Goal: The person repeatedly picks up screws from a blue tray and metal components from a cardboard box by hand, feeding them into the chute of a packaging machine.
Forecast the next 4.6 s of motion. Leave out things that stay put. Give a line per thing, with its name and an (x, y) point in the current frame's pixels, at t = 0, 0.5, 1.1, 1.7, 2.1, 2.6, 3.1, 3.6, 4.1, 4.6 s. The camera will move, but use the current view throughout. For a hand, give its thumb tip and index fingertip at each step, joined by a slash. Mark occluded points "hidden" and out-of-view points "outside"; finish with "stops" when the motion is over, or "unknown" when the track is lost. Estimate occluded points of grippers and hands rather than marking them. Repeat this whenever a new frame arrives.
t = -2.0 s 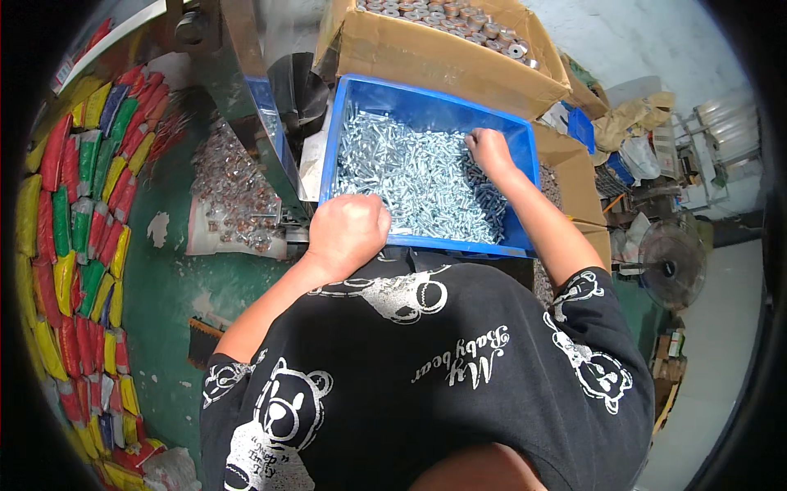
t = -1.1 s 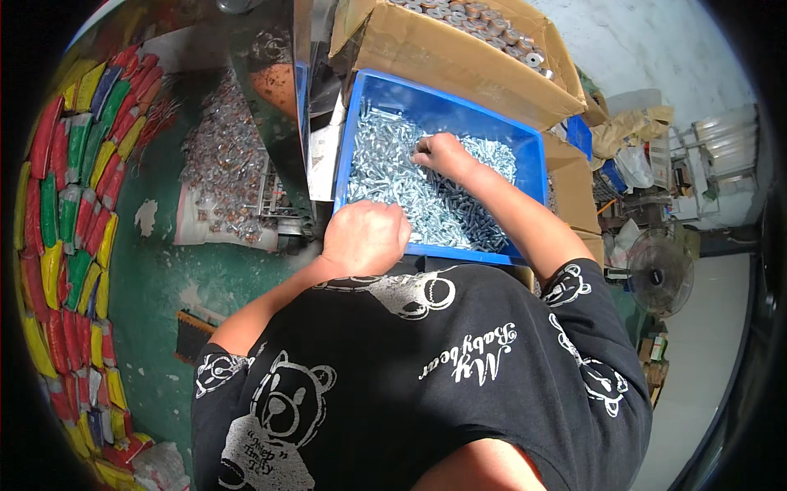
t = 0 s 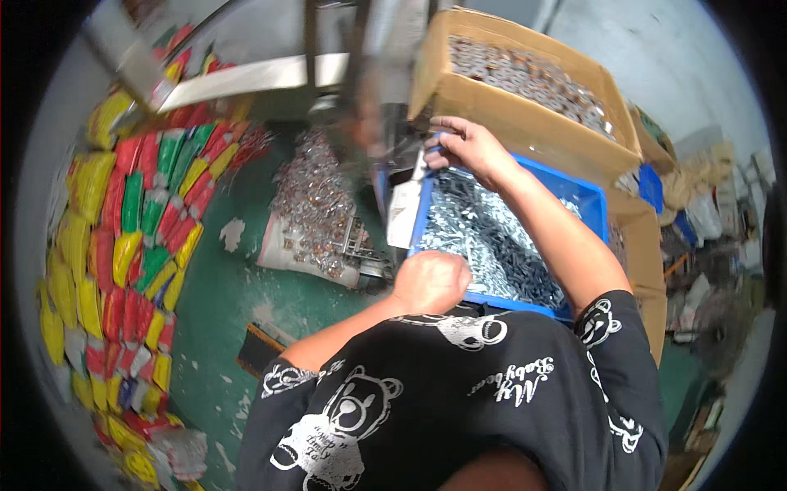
left hand: (464, 272)/(453, 277) (432, 246)/(423, 244) (429, 255)/(419, 258) (425, 267)/(425, 269) (440, 266)/(440, 266) (454, 264)/(444, 271) (474, 266)/(466, 266) (462, 262)/(452, 268) (446, 253)/(435, 257) (445, 252)/(432, 258)
right hand: (440, 135)/(431, 124) (636, 327)/(630, 328) (593, 360)/(594, 357) (550, 260)/(554, 256) (567, 259)/(572, 257) (486, 66)/(479, 50) (486, 34)/(483, 30) (419, 137)/(411, 126) (514, 256)/(505, 240) (512, 221)/(513, 216)

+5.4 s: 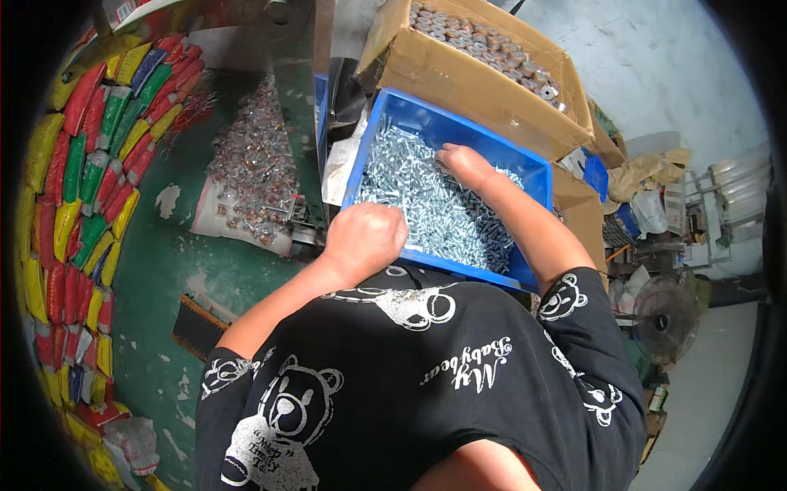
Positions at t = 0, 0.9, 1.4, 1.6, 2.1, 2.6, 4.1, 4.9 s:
handful of silver screws: (439, 158) (424, 127) hidden hidden hidden hidden hidden hidden
left hand: (400, 222)/(388, 230) (403, 228)/(391, 235) (389, 224)/(380, 227) (374, 213)/(363, 219) (367, 208)/(357, 212) (356, 215)/(347, 220) (395, 224)/(384, 230) (393, 222)/(380, 228)
right hand: (443, 165)/(442, 162) (415, 119)/(419, 122) (500, 164)/(489, 152) (584, 250)/(579, 241) (523, 303)/(528, 300) (521, 203)/(515, 206) (534, 113)/(545, 111) (397, 107)/(390, 91)

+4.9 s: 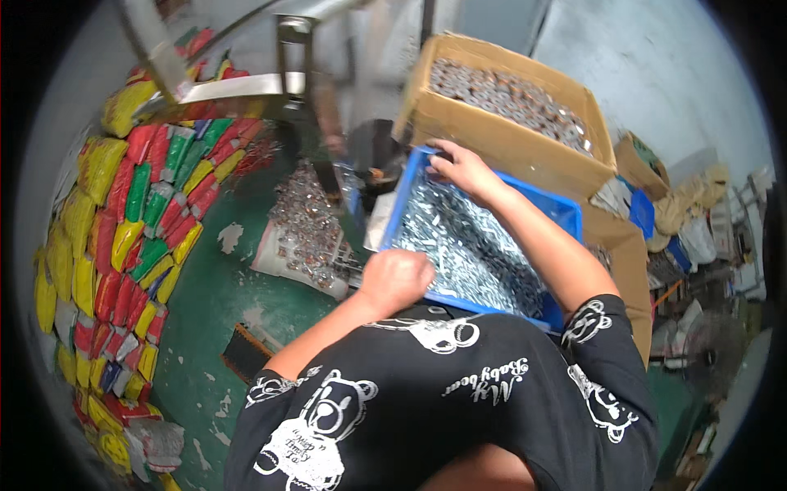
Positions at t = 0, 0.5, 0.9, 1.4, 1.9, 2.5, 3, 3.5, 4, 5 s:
left hand: (427, 267)/(415, 272) (418, 259)/(407, 263) (416, 258)/(405, 261) (424, 261)/(412, 266) (441, 274)/(434, 277) (430, 272)/(421, 275) (406, 252)/(396, 255) (401, 255)/(391, 259) (401, 266)/(395, 271) (429, 269)/(419, 276)
right hand: (433, 162)/(427, 146) (489, 289)/(468, 268) (493, 243)/(490, 242) (514, 203)/(510, 212) (511, 215)/(516, 215) (508, 181)/(502, 169) (579, 345)/(579, 341) (581, 357)/(587, 351) (527, 256)/(530, 258) (436, 106)/(435, 96)

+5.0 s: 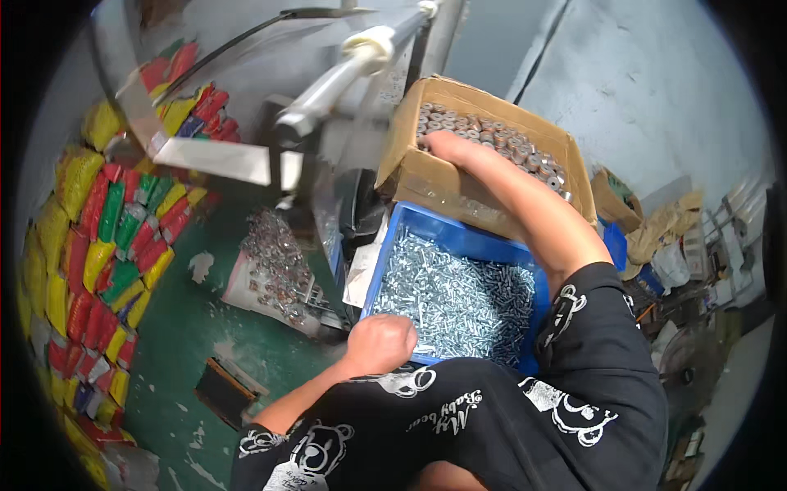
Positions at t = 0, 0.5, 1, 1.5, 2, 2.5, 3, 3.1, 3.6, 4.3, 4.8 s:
handful of round metal components: (423, 144) (394, 178) hidden hidden hidden hidden hidden hidden hidden hidden hidden
left hand: (410, 330)/(400, 336) (408, 329)/(398, 337) (402, 324)/(392, 328) (395, 317)/(382, 323) (403, 318)/(388, 326) (409, 329)/(400, 335) (423, 333)/(415, 333) (423, 335)/(415, 333) (411, 341)/(417, 333) outside (479, 360)/(488, 322)
right hand: (417, 158)/(416, 146) (379, 197)/(384, 175) (466, 307)/(458, 288) (470, 299)/(470, 297) (489, 262)/(489, 262) (450, 261)/(453, 259) (473, 242)/(474, 248) (460, 231)/(463, 242) (475, 240)/(467, 229) (528, 421)/(531, 419) (574, 331)/(565, 333)

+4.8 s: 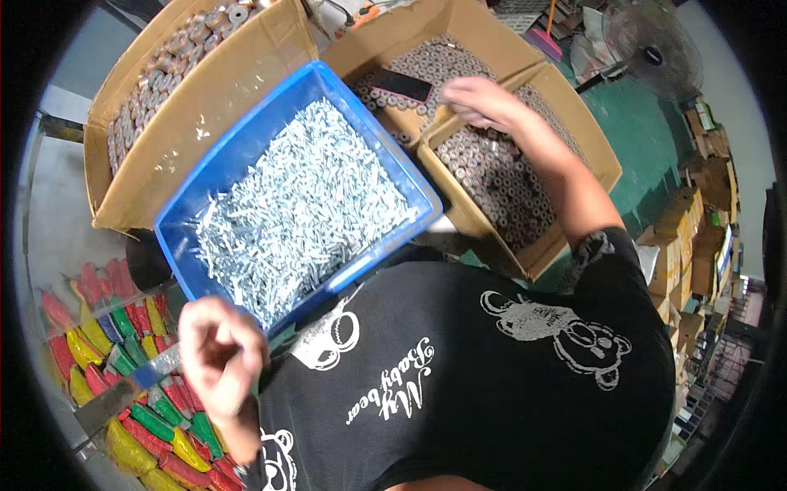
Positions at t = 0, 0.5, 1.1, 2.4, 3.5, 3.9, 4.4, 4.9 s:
left hand: (256, 349)/(222, 304) (241, 339)/(244, 329) (242, 338)/(246, 330) (254, 313)/(253, 311) (261, 296)/(263, 294) (252, 303)/(253, 299) (243, 313)/(241, 302) (248, 311)/(247, 301)
right hand: (447, 96)/(441, 105) (363, 126)/(354, 122) (342, 112)/(340, 112) (247, 23)/(257, 8) (135, 211)/(139, 206) (341, 189)/(303, 179) (308, 177)/(308, 175) (263, 157)/(267, 166)

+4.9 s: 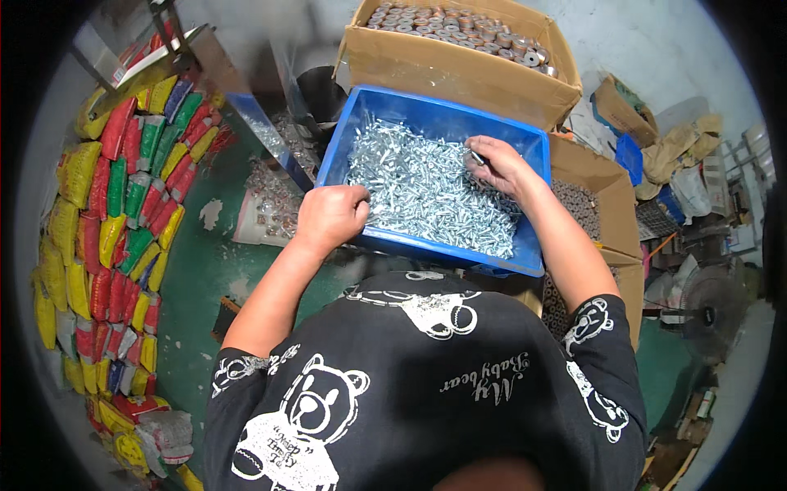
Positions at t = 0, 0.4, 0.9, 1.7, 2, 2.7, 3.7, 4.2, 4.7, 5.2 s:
handful of silver screws: (475, 158) (439, 155) (356, 109) hidden hidden hidden hidden hidden hidden hidden
handful of round metal components: hidden hidden hidden hidden hidden hidden (606, 130) (549, 77) (558, 62) (345, 80)
left hand: (359, 203)/(362, 199) (374, 206)/(371, 210) (383, 215)/(376, 215) (343, 195)/(348, 191) (342, 195)/(349, 191) (329, 209)/(337, 206) (352, 214)/(354, 210) (365, 210)/(359, 211) (370, 207)/(362, 209) (375, 210)/(368, 213)
right hand: (468, 145)/(463, 152) (436, 157)/(441, 151) (349, 96)/(354, 102) (590, 317)/(587, 319) (549, 337)/(550, 338) (525, 204)/(525, 203) (602, 112)/(597, 121) (550, 96)/(551, 95) (549, 55)/(557, 69) (336, 62)/(338, 80)

